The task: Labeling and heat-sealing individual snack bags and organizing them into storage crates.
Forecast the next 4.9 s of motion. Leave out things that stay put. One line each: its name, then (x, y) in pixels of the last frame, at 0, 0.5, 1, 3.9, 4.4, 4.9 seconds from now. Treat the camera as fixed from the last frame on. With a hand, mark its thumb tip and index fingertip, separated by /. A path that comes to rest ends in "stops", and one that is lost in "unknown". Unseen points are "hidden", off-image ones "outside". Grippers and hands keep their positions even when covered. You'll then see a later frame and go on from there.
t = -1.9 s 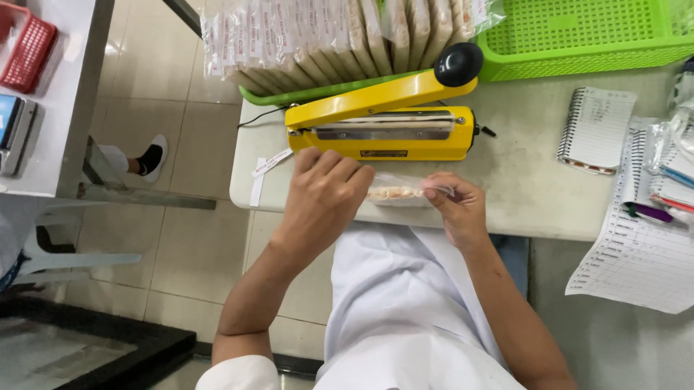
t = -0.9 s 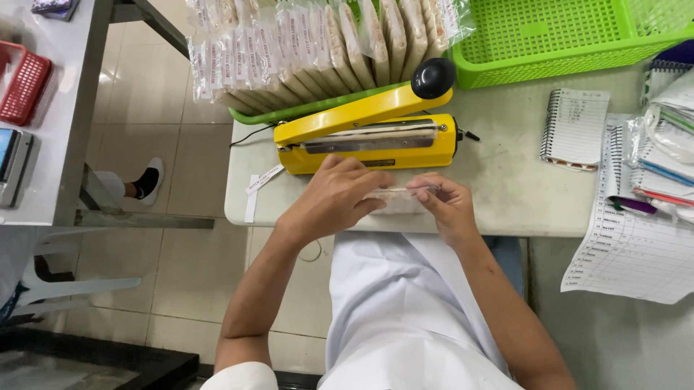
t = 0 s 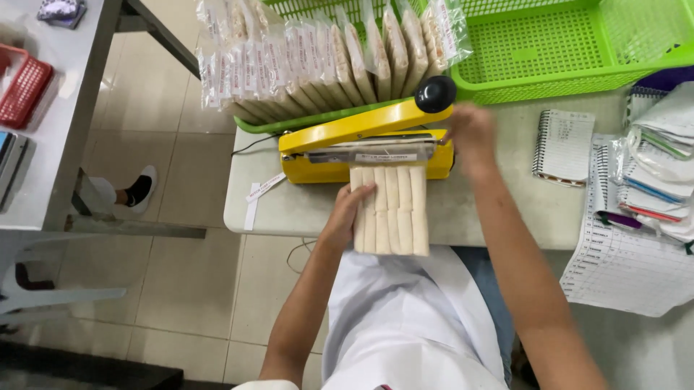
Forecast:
clear bag of snack rolls: (390, 206) (376, 198) (376, 197) hidden hidden hidden
green crate of snack bags: (334, 65) (334, 65) (334, 65) (334, 65) (334, 65) outside
left hand: (379, 178)/(373, 180) (366, 169)/(362, 176) (366, 169)/(362, 173) (180, 154)/(177, 152) (258, 141)/(256, 130) (265, 116)/(264, 119)
right hand: (448, 110)/(446, 113) (426, 114)/(438, 123) (430, 109)/(434, 124) unknown

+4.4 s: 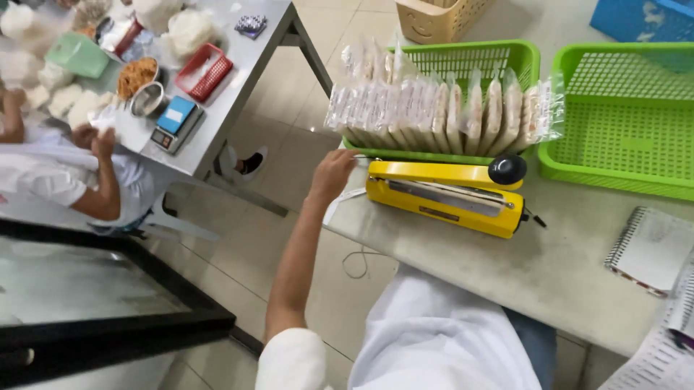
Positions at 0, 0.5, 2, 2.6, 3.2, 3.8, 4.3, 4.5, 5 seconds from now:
green crate of snack bags: (439, 106) (426, 94) (432, 96) (438, 96) (430, 93) (443, 81) (454, 57) (439, 58) (443, 68)
beige smiley-face basket of snack bags: (439, 16) (439, 16) outside outside (629, 53) (619, 93) (656, 65) (648, 50) (601, 21)
left hand: (356, 161)/(358, 153) (367, 143)/(366, 145) (377, 148)/(375, 145) (377, 148)/(378, 142) (379, 144)/(380, 138) (376, 118)/(380, 109) (377, 87)/(385, 75) (368, 83)/(374, 65) (403, 132)/(387, 112)

